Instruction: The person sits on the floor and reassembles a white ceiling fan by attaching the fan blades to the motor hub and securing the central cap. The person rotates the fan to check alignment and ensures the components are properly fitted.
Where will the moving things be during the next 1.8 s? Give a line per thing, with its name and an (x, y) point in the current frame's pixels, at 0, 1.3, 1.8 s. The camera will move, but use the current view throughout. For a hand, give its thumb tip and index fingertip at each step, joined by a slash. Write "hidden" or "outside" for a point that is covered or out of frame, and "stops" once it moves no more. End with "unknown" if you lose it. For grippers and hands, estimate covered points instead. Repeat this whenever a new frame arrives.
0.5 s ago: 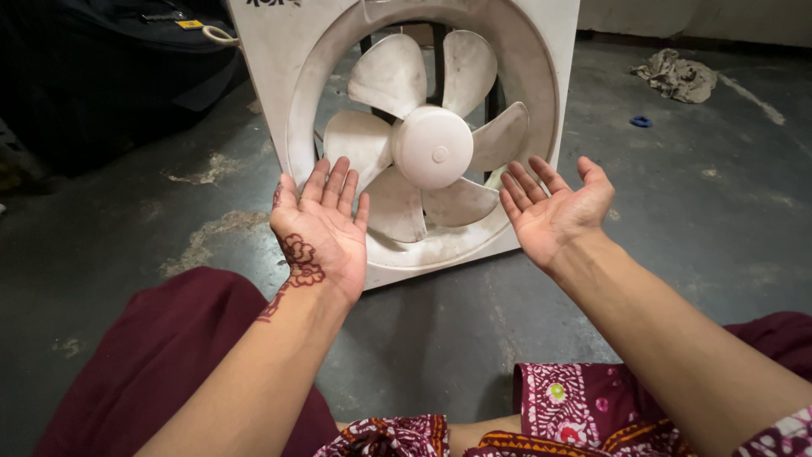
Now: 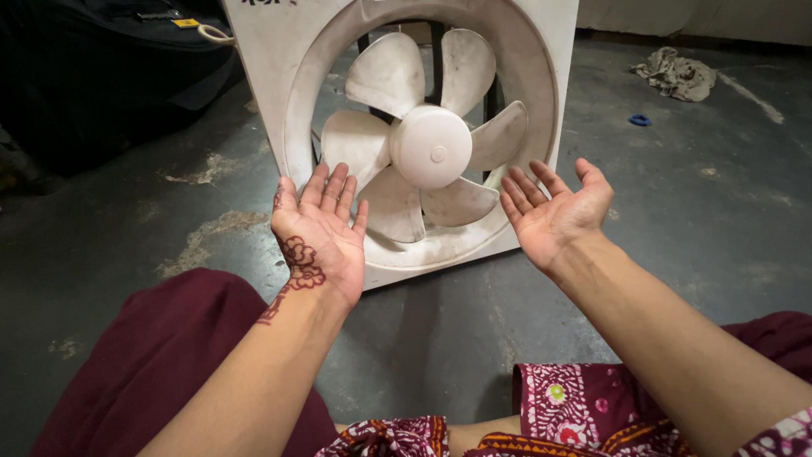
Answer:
right hand: (580, 160)/(531, 161) (568, 164)/(525, 170) (678, 120)/(621, 109)

